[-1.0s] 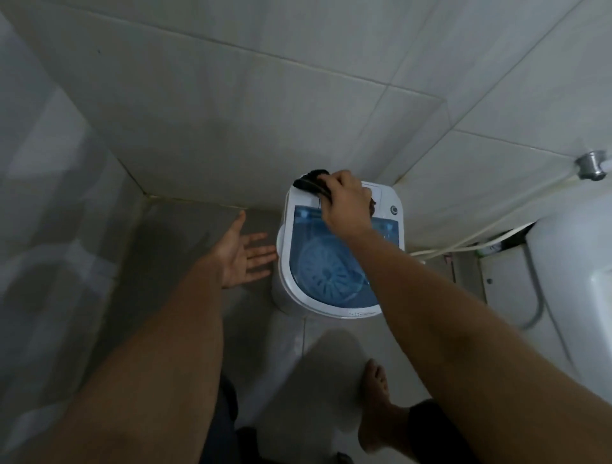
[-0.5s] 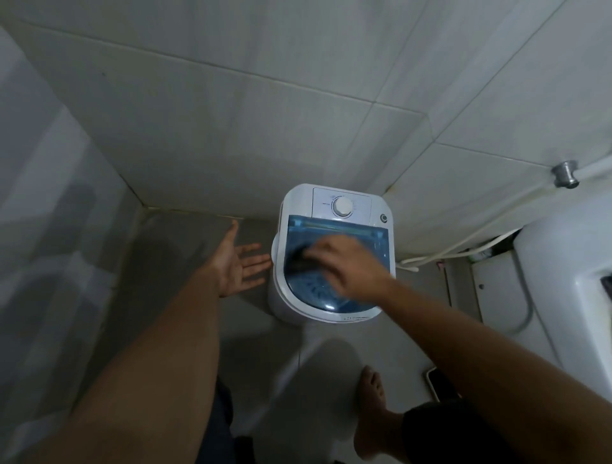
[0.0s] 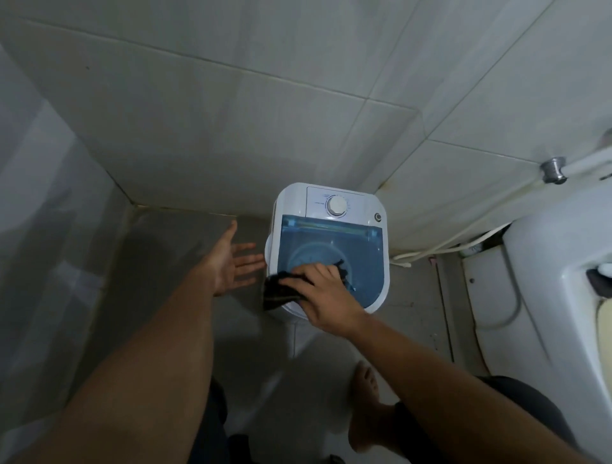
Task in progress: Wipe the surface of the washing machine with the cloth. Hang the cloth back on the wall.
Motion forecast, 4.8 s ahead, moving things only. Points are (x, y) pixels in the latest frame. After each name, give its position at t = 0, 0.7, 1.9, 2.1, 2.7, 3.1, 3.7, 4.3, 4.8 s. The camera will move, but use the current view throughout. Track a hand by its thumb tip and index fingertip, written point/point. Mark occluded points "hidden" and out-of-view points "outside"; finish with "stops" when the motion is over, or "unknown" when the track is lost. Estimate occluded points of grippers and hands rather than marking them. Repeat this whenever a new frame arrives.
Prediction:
dark plaid cloth: (290, 288) (289, 204) (454, 334) (545, 329) hidden hidden hidden hidden hidden
left hand: (237, 221)/(258, 245) (247, 227)/(266, 252) (445, 321)/(421, 284) (558, 320)/(508, 261) unknown
right hand: (297, 299)/(284, 278) (300, 214)/(293, 193) (459, 306)/(460, 285) (579, 291)/(605, 254) unknown

